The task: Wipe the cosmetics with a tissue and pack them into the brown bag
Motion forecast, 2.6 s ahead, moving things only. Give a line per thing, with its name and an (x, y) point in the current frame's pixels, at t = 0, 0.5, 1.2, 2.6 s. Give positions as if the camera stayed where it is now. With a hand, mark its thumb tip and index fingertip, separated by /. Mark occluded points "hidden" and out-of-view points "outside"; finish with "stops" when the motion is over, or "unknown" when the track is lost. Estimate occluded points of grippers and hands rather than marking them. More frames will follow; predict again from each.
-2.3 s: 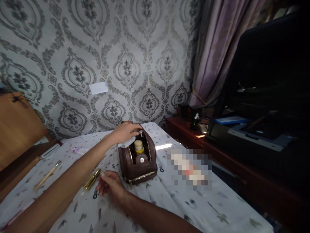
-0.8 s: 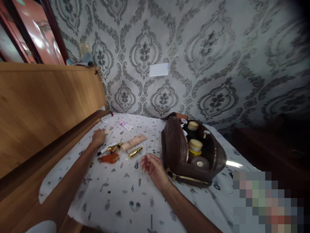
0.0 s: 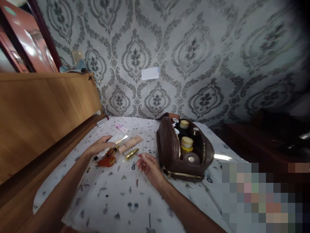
white tissue: (107, 148) (123, 152) (139, 171) (146, 166)
slim beige tube with silver cap: (119, 141) (129, 158) (131, 149) (144, 149)
left hand: (116, 143)/(116, 141) (125, 153)/(125, 151) (141, 154)/(141, 156) (142, 154)/(139, 150)
right hand: (142, 153)/(138, 156) (141, 155)/(142, 158) (139, 164)/(142, 167) (145, 159)/(146, 162)

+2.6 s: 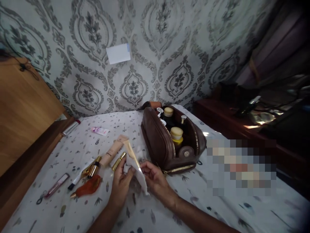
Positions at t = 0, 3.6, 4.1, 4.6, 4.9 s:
white tissue: (139, 175) (128, 184) (144, 167) (166, 144) (182, 127)
slim beige tube with silver cap: (133, 156) (144, 160) (147, 166) (177, 149) (203, 135)
left hand: (131, 164)/(127, 156) (134, 180)/(135, 171) unknown
right hand: (137, 175)/(138, 172) (137, 181)/(136, 175) (140, 190)/(137, 181) (136, 191)/(132, 177) (137, 191)/(132, 180)

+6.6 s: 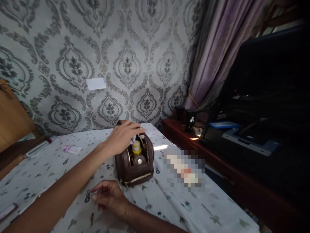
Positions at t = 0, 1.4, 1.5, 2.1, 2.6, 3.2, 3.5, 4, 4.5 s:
white tissue: (133, 140) (76, 183) (79, 193) (60, 179) hidden hidden hidden (77, 198) (78, 176)
white tube with black cap: (24, 210) (24, 210) (24, 210) (24, 210) (24, 208) (24, 205) (24, 204) (84, 181) (76, 204)
left hand: (125, 134)/(144, 130) (67, 185)/(77, 174) (71, 190)/(79, 178) (44, 196)/(57, 177) (29, 206)/(32, 203) (30, 199)/(33, 194) (25, 209)/(19, 207) (79, 199)/(79, 196) (84, 175)/(82, 185)
right hand: (90, 198)/(90, 195) (88, 194)/(90, 192) (88, 193)/(89, 192) (85, 198)/(88, 195) (74, 217)/(79, 216) (68, 214)/(70, 214) (66, 217)/(69, 219) (79, 202)/(76, 196) (70, 214)/(76, 219)

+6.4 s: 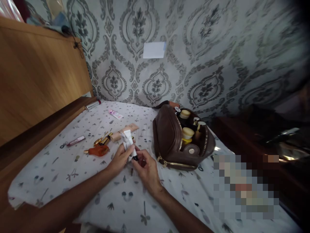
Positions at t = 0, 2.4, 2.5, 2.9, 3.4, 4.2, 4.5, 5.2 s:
white tissue: (127, 144) (121, 153) (121, 153) (128, 153) (126, 148) (128, 160) (126, 156) (167, 128)
white tube with black cap: (130, 143) (139, 141) (140, 141) (140, 140) (137, 142) (132, 142) (130, 137) (185, 127)
right hand: (132, 159)/(134, 156) (137, 153)/(137, 152) (138, 152)/(138, 152) (140, 152)/(137, 150) (138, 157)/(136, 155) (138, 159)/(138, 155) (141, 155)/(139, 155) (208, 133)/(205, 128)

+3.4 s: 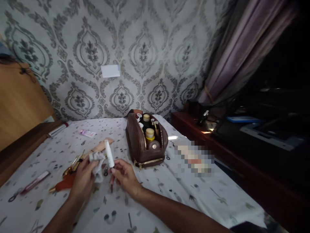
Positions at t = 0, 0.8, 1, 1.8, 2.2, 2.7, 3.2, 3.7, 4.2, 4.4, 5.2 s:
white tissue: (98, 164) (101, 177) (98, 173) (126, 134) (132, 129) (153, 126) (157, 123) (151, 118) (150, 124) (137, 118) (115, 176)
white tube with black cap: (109, 155) (105, 157) (102, 152) (141, 130) (145, 132) hidden hidden hidden hidden hidden (158, 132)
left hand: (101, 160)/(99, 156) (114, 171)/(110, 165) (109, 166)/(105, 161) (132, 134)/(131, 135) (136, 129)/(137, 130) (147, 125)/(156, 126) (153, 124)/(160, 125) (149, 119)/(157, 117) (144, 124)/(157, 121) (137, 120)/(146, 117) (116, 174)/(116, 174)
right hand: (110, 169)/(111, 167) (110, 171)/(113, 168) (113, 166)/(113, 167) (160, 129)/(158, 126) (160, 130)/(155, 125) (163, 130)/(160, 118) (163, 130)/(160, 119) (162, 130)/(158, 124) (161, 130)/(155, 126) (161, 130)/(156, 125) (136, 159)/(130, 155)

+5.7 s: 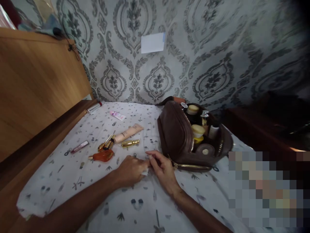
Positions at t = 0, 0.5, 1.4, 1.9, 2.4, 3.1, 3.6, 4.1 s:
white tissue: (145, 171) (136, 153) (142, 163) (127, 159) hidden hidden (122, 167) (125, 159)
gold lipstick tube: (130, 143) (135, 146) (149, 155) (146, 159) (129, 143) (130, 145) stops
orange bottle with gold tip: (103, 155) (103, 155) (103, 155) (103, 155) (105, 156) (135, 163) (132, 183) (136, 171)
left hand: (144, 173)/(146, 169) (134, 151)/(139, 143) (147, 163)/(151, 154) (128, 154)/(132, 150) (99, 161)/(102, 157) (134, 173)/(134, 168) (130, 159)/(129, 169) (132, 153)/(133, 164)
right hand: (150, 156)/(144, 155) (148, 156)/(144, 155) (142, 166)/(141, 159) (140, 165)/(142, 163) (127, 149)/(128, 147) (140, 161)/(134, 156) (135, 177)/(126, 175) (130, 177)/(132, 167)

